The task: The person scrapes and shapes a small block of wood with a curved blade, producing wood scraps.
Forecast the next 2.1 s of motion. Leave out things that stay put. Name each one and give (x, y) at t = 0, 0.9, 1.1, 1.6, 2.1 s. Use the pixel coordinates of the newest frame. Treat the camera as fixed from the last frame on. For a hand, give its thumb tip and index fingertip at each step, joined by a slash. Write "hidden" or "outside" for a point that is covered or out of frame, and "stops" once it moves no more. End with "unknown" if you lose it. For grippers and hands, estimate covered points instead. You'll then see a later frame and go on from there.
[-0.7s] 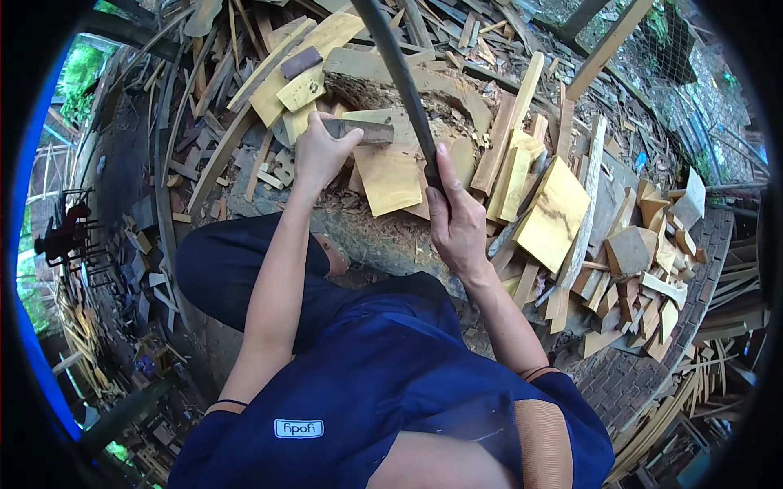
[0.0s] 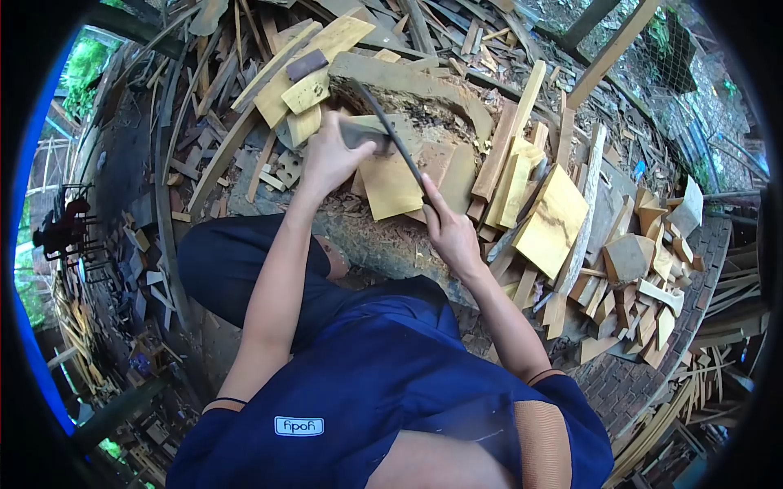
long dark curved blade: (394, 136) (409, 95) (395, 130) (406, 144) (404, 136)
right hand: (428, 209)/(430, 175) (429, 187)/(440, 144) (425, 203)/(427, 170) (431, 209)/(433, 178) (428, 202)/(431, 171)

